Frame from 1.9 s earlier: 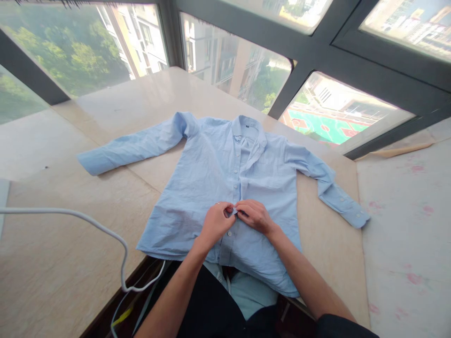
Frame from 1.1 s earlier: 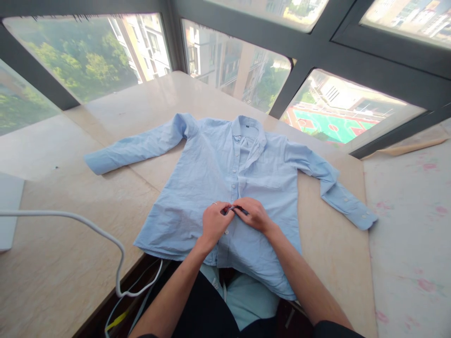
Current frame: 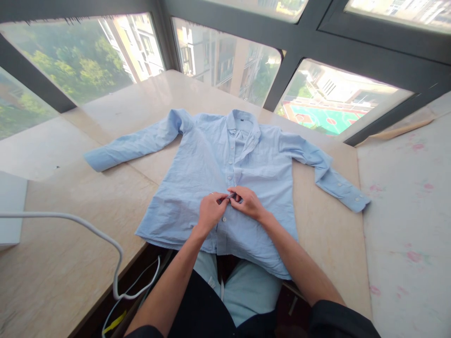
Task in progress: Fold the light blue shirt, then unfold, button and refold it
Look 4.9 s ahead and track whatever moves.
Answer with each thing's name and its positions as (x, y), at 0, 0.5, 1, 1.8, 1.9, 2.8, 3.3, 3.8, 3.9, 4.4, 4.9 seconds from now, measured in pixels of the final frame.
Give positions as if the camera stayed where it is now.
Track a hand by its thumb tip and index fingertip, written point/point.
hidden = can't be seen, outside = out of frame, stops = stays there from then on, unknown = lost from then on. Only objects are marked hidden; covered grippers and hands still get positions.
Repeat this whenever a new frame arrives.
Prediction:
right hand: (232, 199)/(226, 193) (234, 200)/(225, 191) (235, 200)/(226, 192) (234, 199)/(226, 192) (235, 199)/(226, 192) (235, 198)/(226, 193) (235, 197)/(227, 192) (236, 199)/(233, 202) stops

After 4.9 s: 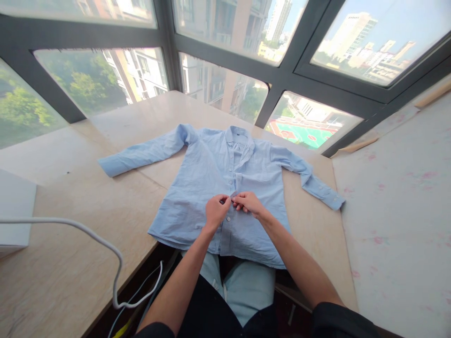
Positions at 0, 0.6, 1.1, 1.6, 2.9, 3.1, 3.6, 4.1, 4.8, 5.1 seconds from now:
left hand: (228, 199)/(231, 201) (228, 200)/(229, 202) (226, 203)/(227, 199) (224, 211)/(228, 201) (225, 184)/(229, 186) (226, 184)/(230, 185) (227, 184)/(230, 185) (229, 182)/(231, 183) (231, 181)/(231, 181) (231, 180)/(230, 179)
right hand: (231, 199)/(234, 203) (231, 200)/(233, 204) (237, 198)/(236, 200) (244, 207)/(244, 195) (234, 180)/(229, 182) stops

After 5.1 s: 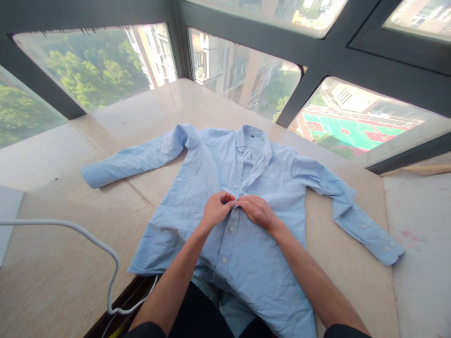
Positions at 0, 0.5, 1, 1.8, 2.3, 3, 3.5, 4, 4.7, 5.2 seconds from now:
left hand: (236, 203)/(235, 201) (237, 203)/(234, 202) (237, 202)/(234, 202) (235, 205)/(235, 200) (236, 212)/(235, 197) (235, 210)/(237, 199) stops

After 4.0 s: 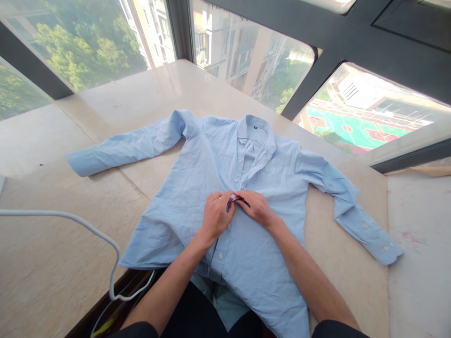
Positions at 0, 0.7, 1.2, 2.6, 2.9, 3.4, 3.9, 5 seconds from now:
right hand: (237, 202)/(232, 195) (241, 201)/(233, 194) (240, 200)/(233, 196) (237, 203)/(237, 203) (236, 200)/(237, 205) (236, 200)/(238, 204) (237, 200)/(238, 204) (243, 199)/(242, 196)

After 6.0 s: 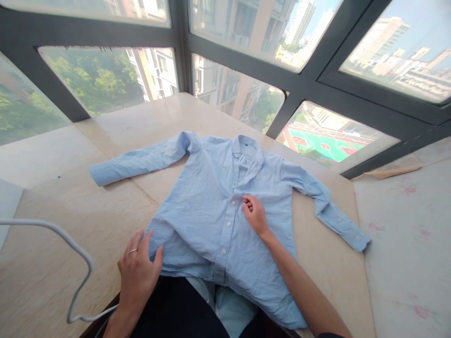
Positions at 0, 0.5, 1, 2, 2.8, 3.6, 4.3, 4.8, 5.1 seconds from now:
left hand: (159, 243)/(155, 233) (137, 250)/(144, 242) (163, 234)/(160, 222) (227, 186)/(228, 183) (236, 180)/(232, 183) (239, 178)/(238, 182) (239, 173)/(238, 179) stops
right hand: (244, 203)/(242, 198) (244, 204)/(242, 199) (244, 204)/(241, 199) (243, 205)/(239, 201) (242, 205)/(238, 203) (243, 205)/(238, 203) (261, 185)/(258, 180) (245, 184)/(241, 184) (241, 177)/(237, 177)

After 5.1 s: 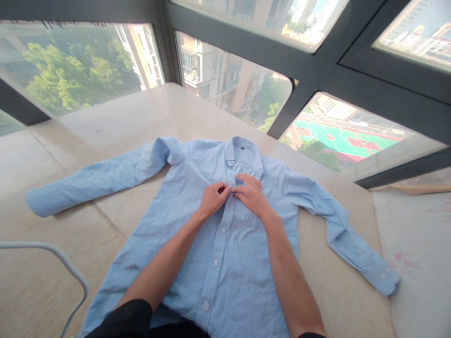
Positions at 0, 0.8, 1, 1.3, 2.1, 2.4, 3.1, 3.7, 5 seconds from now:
left hand: (230, 187)/(230, 193) (226, 195)/(231, 193) (224, 195)/(231, 193) (225, 194)/(231, 193) (228, 197)/(233, 196) (227, 209)/(234, 204) (226, 206)/(230, 208) (231, 203)/(231, 201) (231, 204)/(229, 201)
right hand: (236, 194)/(231, 193) (235, 208)/(224, 210) (233, 210)/(224, 212) (235, 208)/(230, 212) stops

